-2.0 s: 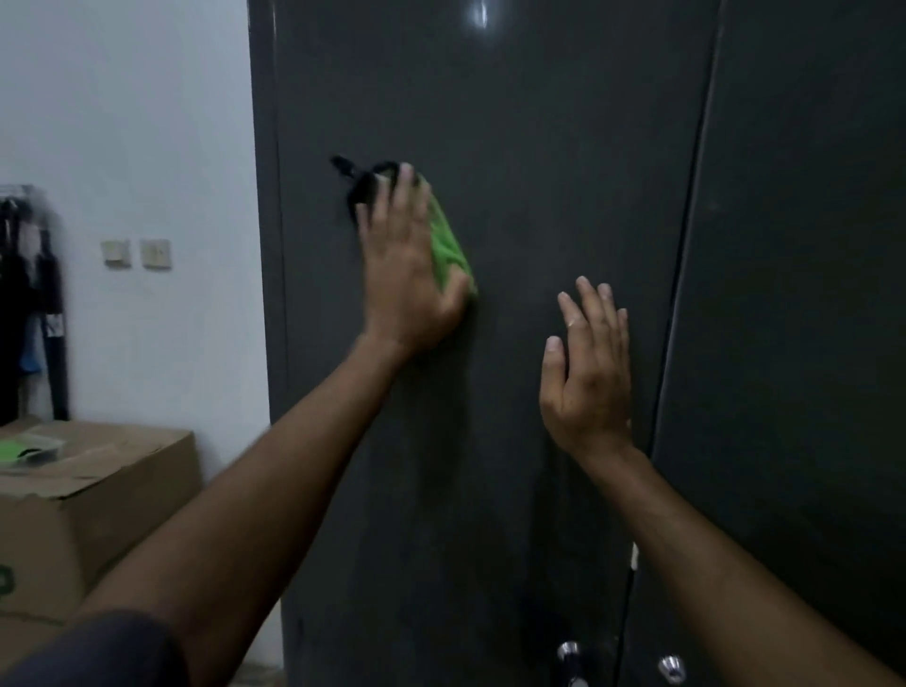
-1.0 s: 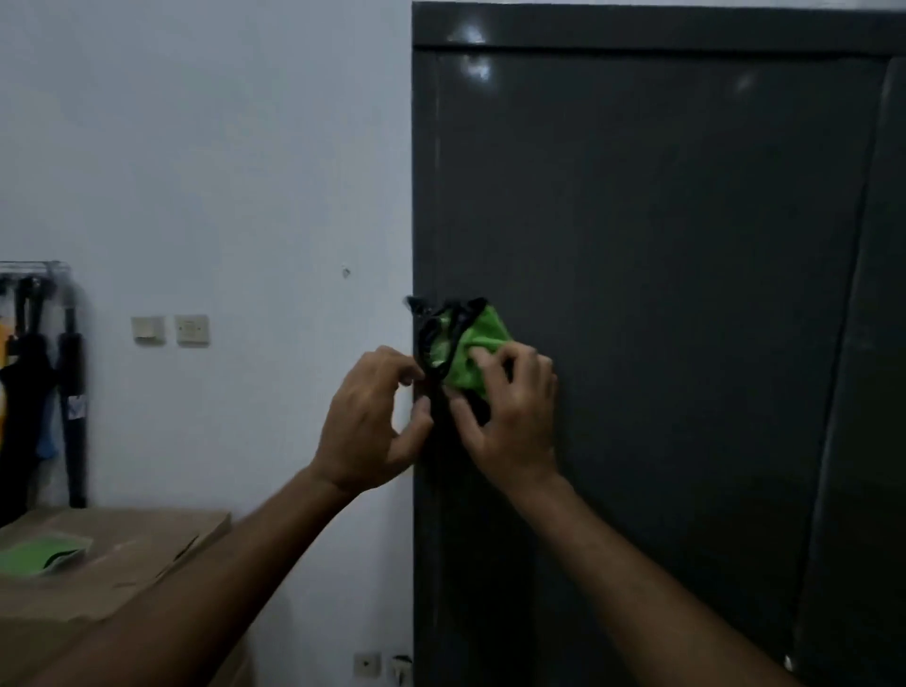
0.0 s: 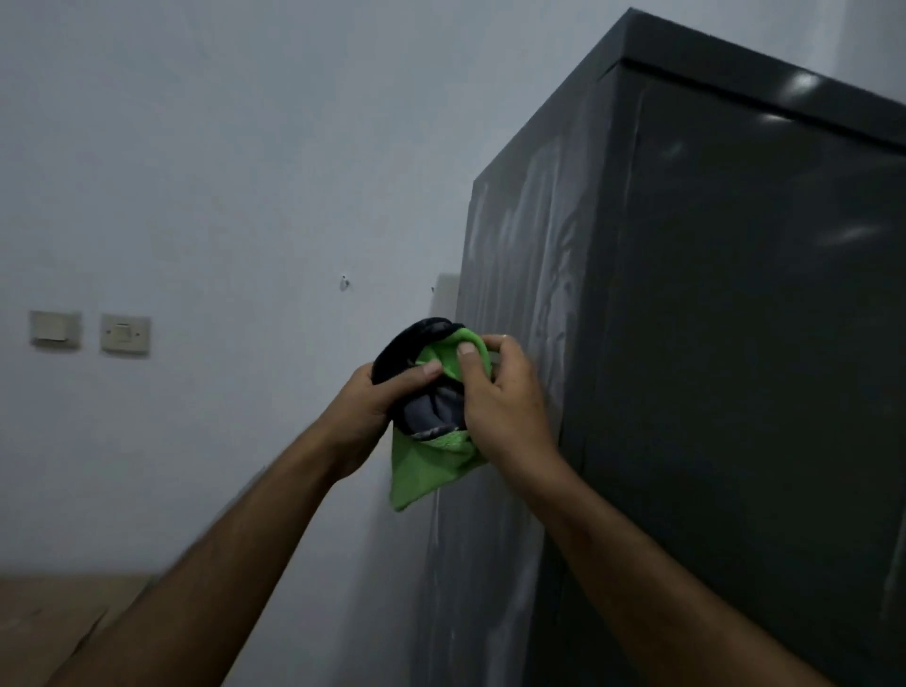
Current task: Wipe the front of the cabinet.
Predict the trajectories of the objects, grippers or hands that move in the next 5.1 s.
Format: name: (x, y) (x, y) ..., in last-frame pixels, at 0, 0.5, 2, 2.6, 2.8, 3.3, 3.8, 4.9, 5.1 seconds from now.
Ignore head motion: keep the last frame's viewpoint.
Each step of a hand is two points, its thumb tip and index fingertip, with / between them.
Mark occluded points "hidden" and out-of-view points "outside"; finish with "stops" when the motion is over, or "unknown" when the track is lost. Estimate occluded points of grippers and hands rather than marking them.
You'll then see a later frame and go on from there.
green and black cleaning cloth: (436, 404) (383, 408) (399, 256) (423, 231) (433, 231) (476, 189) (487, 168) (479, 190) (530, 145)
left hand: (438, 367)/(452, 355) (375, 369)/(403, 369) (395, 241)/(408, 250) (419, 221)/(414, 220) (431, 225)/(429, 224) (474, 186)/(474, 171) (487, 168)/(491, 150) (477, 183)/(480, 178) (532, 151)/(547, 114)
right hand: (467, 341)/(464, 352) (398, 353)/(418, 385) (407, 248)/(425, 241) (539, 148)/(566, 109) (537, 151)/(578, 101) (513, 161)/(561, 116) (511, 174)/(557, 135) (546, 160)/(586, 107) (576, 154)/(600, 95)

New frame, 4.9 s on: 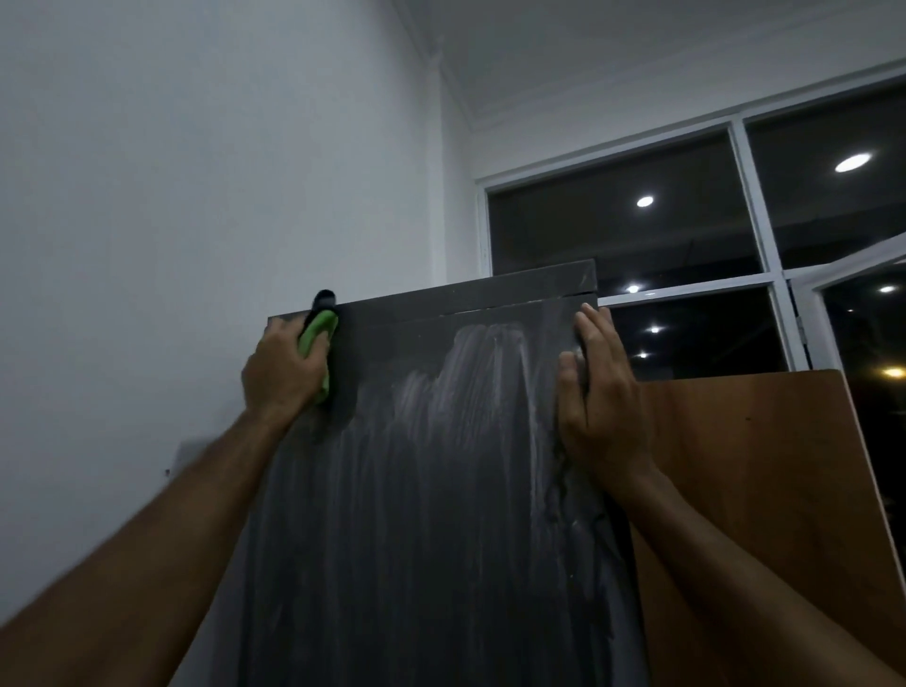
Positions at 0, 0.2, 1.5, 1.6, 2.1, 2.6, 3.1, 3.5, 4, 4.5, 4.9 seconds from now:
green and black cleaning cloth: (320, 336) (502, 326) (539, 335) (573, 407) (551, 467) (472, 459) (409, 465) (425, 462) (324, 478) (331, 490) (396, 468)
left hand: (327, 330)/(314, 321) (519, 335)/(515, 303) (557, 327)/(542, 296) (583, 411)/(575, 366) (561, 474)/(557, 422) (483, 462)/(472, 416) (422, 474)/(415, 430) (434, 468)/(436, 424) (334, 484)/(328, 444) (345, 501)/(336, 460) (394, 490)/(384, 444)
right hand: (570, 354)/(580, 316) (591, 354)/(596, 313) (634, 343)/(608, 327) (632, 345)/(605, 328) (607, 364)/(601, 330) (599, 364)/(595, 329) (587, 373)/(603, 333) (576, 375)/(597, 336) stops

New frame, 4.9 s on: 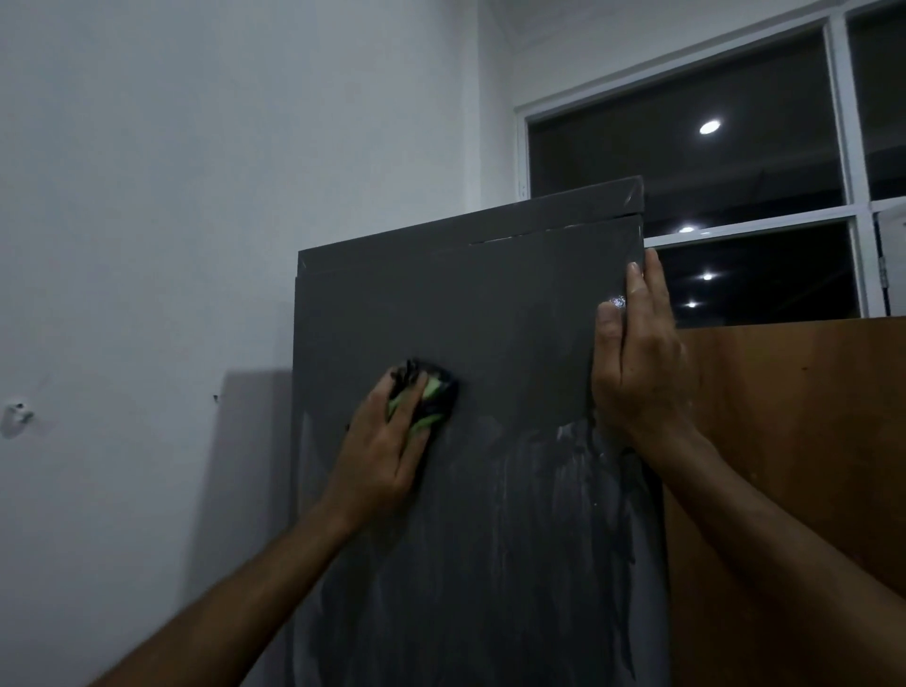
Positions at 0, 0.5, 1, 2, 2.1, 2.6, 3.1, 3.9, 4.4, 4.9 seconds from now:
green and black cleaning cloth: (423, 398) (509, 353) (577, 346) (618, 352) (648, 425) (634, 370) (528, 379) (352, 462) (300, 482) (304, 471)
left hand: (420, 418)/(411, 375) (509, 372)/(502, 323) (575, 364)/(575, 307) (629, 368)/(624, 317) (657, 447)/(662, 395) (645, 389)/(644, 336) (546, 393)/(518, 350) (362, 468)/(350, 434) (314, 488)/(303, 453) (314, 479)/(303, 445)
right hand: (611, 304)/(633, 267) (636, 305)/(650, 255) (663, 301)/(646, 265) (671, 301)/(642, 272) (683, 291)/(644, 267) (693, 301)/(644, 278) (622, 337)/(653, 282) (558, 390)/(552, 358) stops

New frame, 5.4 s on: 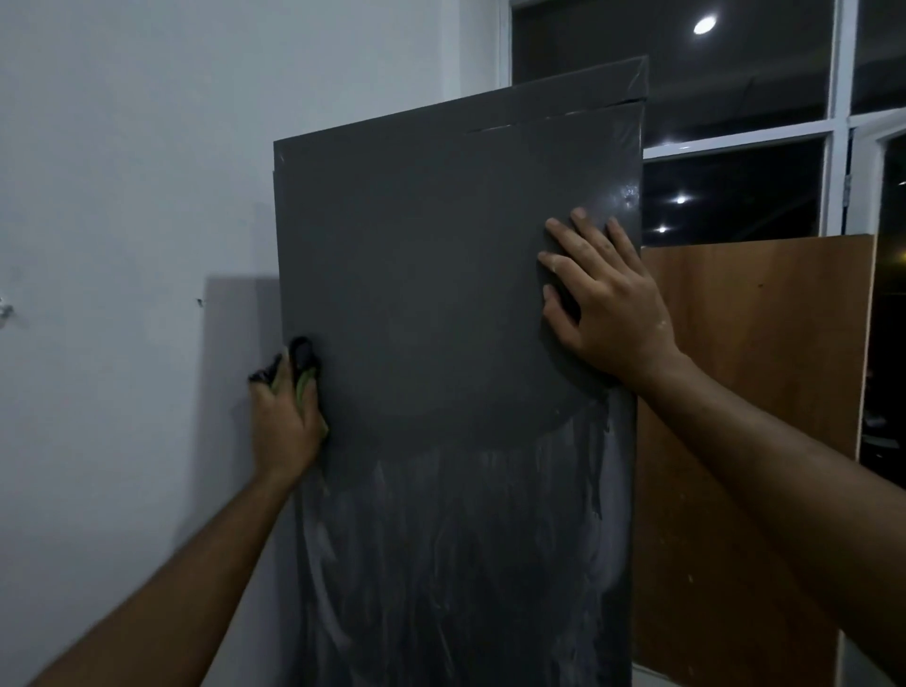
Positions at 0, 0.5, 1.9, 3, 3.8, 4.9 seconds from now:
green and black cleaning cloth: (294, 373) (297, 388) (406, 453) (554, 423) (571, 511) (515, 440)
left hand: (307, 377)/(288, 350) (306, 401)/(288, 368) (414, 472)/(395, 432) (563, 438)/(525, 369) (397, 376)/(381, 322) (366, 397)/(357, 346)
right hand: (549, 284)/(548, 253) (551, 285)/(550, 256) (584, 272)/(570, 274) (571, 445)/(565, 417) (607, 529)/(573, 491) (527, 473)/(526, 442)

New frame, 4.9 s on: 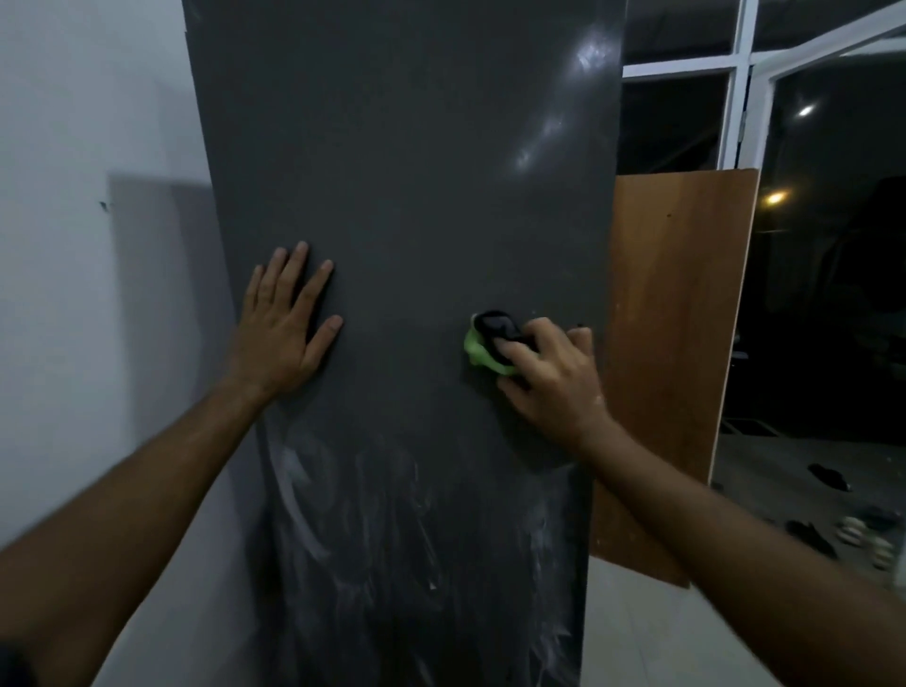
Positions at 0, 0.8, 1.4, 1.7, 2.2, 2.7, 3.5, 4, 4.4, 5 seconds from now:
green and black cleaning cloth: (494, 344) (416, 447) (302, 367) (286, 457) (310, 456) (311, 455) (447, 490) (514, 441) (541, 477) (496, 514)
left hand: (333, 312)/(319, 257) (327, 311)/(316, 259) (308, 294)/(318, 254) (307, 298)/(317, 257) (306, 301)/(311, 262) (311, 388)/(295, 343) (328, 398)/(294, 353) (325, 398)/(293, 354) (365, 441)/(339, 396) (366, 445)/(340, 400)
right hand: (506, 373)/(505, 345) (443, 457)/(432, 442) (326, 382)/(318, 363) (311, 480)/(301, 460) (336, 472)/(332, 457) (332, 468)/(331, 456) (458, 511)/(448, 479) (522, 466)/(520, 432) (549, 494)/(545, 463) (506, 531)/(500, 504)

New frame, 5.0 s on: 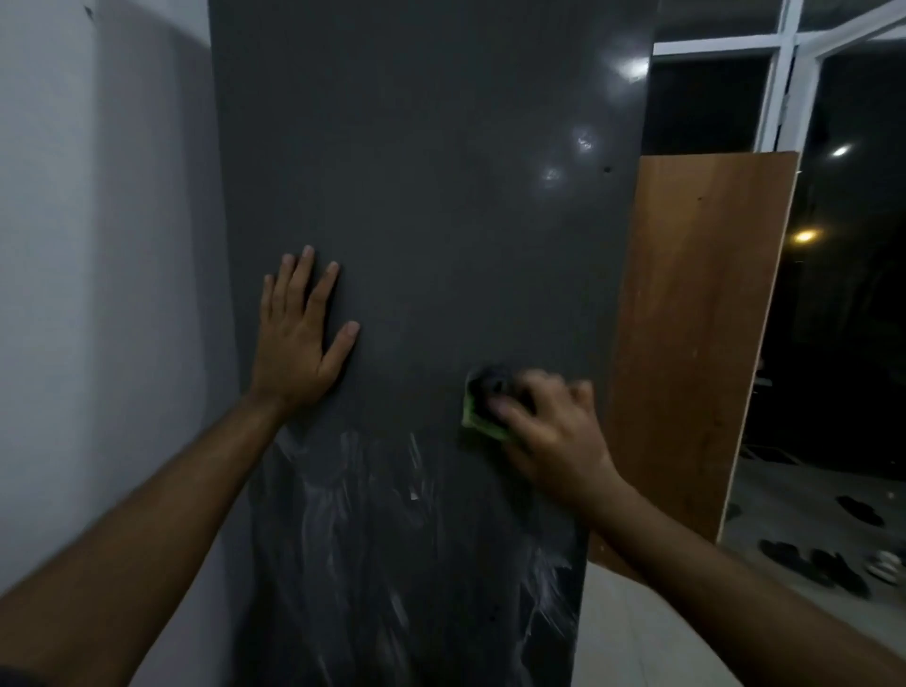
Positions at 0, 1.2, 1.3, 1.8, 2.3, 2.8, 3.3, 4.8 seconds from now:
green and black cleaning cloth: (493, 405) (513, 448) (467, 487) (399, 513) (368, 525) (315, 523) (349, 493) (259, 468)
left hand: (352, 318)/(327, 260) (338, 415)/(328, 370) (337, 415)/(326, 373) (312, 413)/(321, 380) (302, 407)/(322, 380) (303, 411)/(321, 382) (358, 477)/(346, 454) (259, 485)/(249, 461)
right hand: (504, 425)/(499, 394) (511, 472)/(522, 441) (474, 516)/(475, 480) (409, 541)/(407, 506) (371, 554)/(373, 516) (317, 539)/(315, 503) (348, 549)/(348, 511) (565, 506)/(597, 460)

